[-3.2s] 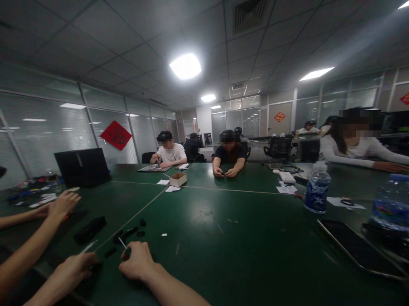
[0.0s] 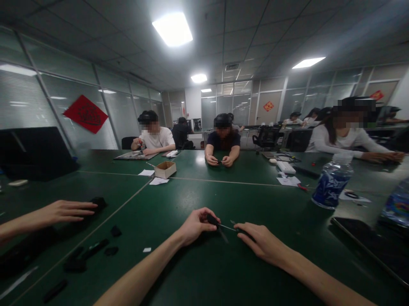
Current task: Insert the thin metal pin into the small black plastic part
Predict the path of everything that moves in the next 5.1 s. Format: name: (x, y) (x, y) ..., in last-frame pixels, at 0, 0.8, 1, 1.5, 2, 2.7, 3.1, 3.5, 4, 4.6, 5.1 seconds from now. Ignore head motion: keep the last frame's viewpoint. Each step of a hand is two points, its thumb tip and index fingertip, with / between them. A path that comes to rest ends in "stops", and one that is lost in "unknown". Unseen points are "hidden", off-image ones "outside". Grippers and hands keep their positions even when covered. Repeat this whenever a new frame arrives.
thin metal pin tool with black handle: (238, 230) (239, 229) (243, 219) (238, 230) (240, 223) (237, 227) stops
left hand: (218, 231)/(216, 218) (221, 228)/(220, 220) (222, 232)/(222, 223) (219, 224)/(219, 213) (221, 227)/(222, 217) (212, 227)/(214, 209) (211, 228)/(212, 209) (214, 226)/(212, 211) (214, 225)/(220, 220) (219, 228)/(219, 218) (218, 216)/(217, 213)
right hand: (240, 235)/(231, 229) (240, 231)/(234, 225) (242, 224)/(237, 220) (237, 235)/(231, 230) (240, 229)/(232, 224) (237, 232)/(231, 228) (237, 233)/(232, 230) stops

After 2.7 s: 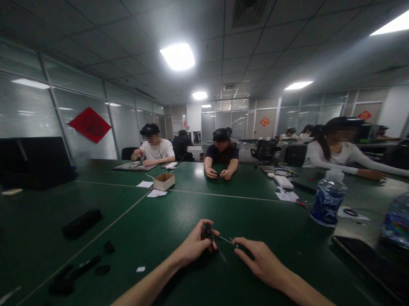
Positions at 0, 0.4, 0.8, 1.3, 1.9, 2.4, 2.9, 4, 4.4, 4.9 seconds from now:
small black plastic part: (208, 235) (209, 235) (212, 233) (214, 240) (218, 242) (213, 238) (213, 231) (214, 233) (216, 236) (215, 240)
left hand: (211, 244)/(212, 224) (210, 245)/(211, 224) (212, 243)/(210, 227) (212, 241)/(218, 236) (217, 245)/(218, 235) (217, 231)/(216, 229) (217, 233)/(218, 230) (219, 240)/(219, 229) (219, 242)/(219, 234) (220, 248)/(219, 239)

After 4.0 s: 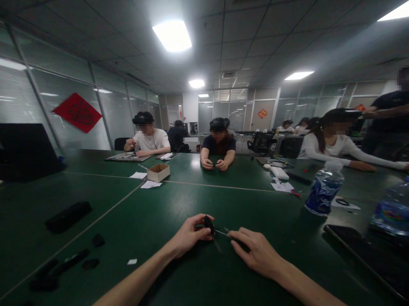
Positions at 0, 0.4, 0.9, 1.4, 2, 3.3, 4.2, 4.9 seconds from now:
left hand: (213, 231)/(214, 220) (214, 234)/(214, 225) (214, 239)/(214, 230) (215, 238)/(214, 229) (213, 239)/(214, 230) (215, 240)/(216, 232) (215, 237)/(215, 229) (215, 235)/(218, 230)
right hand: (233, 242)/(226, 237) (234, 244)/(227, 240) (234, 246)/(228, 243) (234, 248)/(228, 246) (233, 246)/(228, 246) (233, 247)/(227, 248) (233, 242)/(226, 238) (233, 245)/(227, 242)

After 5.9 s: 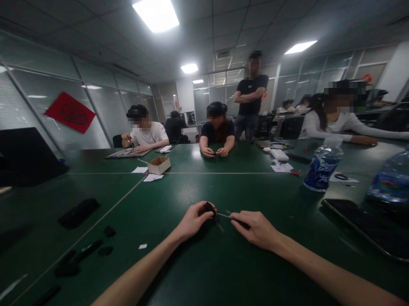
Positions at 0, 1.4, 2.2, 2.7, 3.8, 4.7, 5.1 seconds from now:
left hand: (215, 213)/(217, 210) (212, 208)/(215, 204) (213, 211)/(217, 207) (214, 213)/(216, 208) (212, 211)/(212, 199) (214, 212)/(214, 208) (213, 213)/(214, 210)

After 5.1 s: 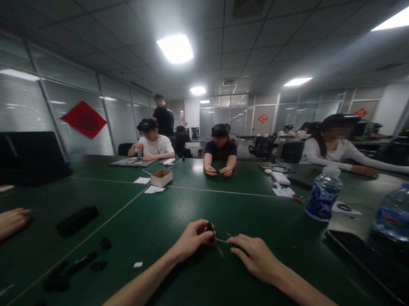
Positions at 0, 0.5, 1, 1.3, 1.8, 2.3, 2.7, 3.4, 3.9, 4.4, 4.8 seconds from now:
thin metal pin tool with black handle: (231, 244) (232, 243) (232, 246) (232, 247) (233, 235) (234, 238) (234, 239) (234, 242) (233, 244) stops
left hand: (215, 234)/(216, 231) (214, 228)/(217, 230) (215, 231)/(218, 230) (216, 235)/(218, 234) (218, 235)/(219, 234) (214, 229)/(215, 221) (213, 226)/(216, 227) (214, 229)/(218, 231) (215, 230)/(215, 227) (214, 233)/(217, 227) (215, 235)/(218, 231)
right hand: (234, 249)/(226, 245) (234, 249)/(228, 244) (234, 250)/(226, 246) (234, 250)/(226, 246) (236, 241)/(228, 238) (234, 243)/(229, 239) (236, 243)/(229, 239) (235, 251)/(228, 240) stops

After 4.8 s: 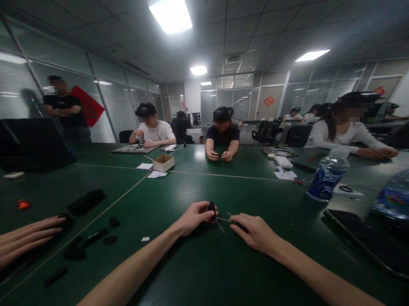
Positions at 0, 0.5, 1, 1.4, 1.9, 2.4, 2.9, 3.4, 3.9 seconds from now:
thin metal pin tool with black handle: (233, 222) (232, 224) (233, 221) (234, 220) (233, 220) (237, 210) (233, 215) stops
left hand: (215, 213)/(218, 210) (216, 213)/(218, 212) (218, 213)/(219, 216) (219, 210)/(217, 214) (217, 210)/(217, 214) (219, 214)/(219, 218) (213, 212)/(215, 204) (213, 211)/(213, 201) (212, 211)/(213, 201)
right hand: (233, 226)/(228, 222) (233, 227)/(228, 224) (234, 227)/(228, 222) (234, 225)/(228, 218) (234, 225)/(227, 218) (236, 215)/(232, 213) (233, 219)/(229, 217) stops

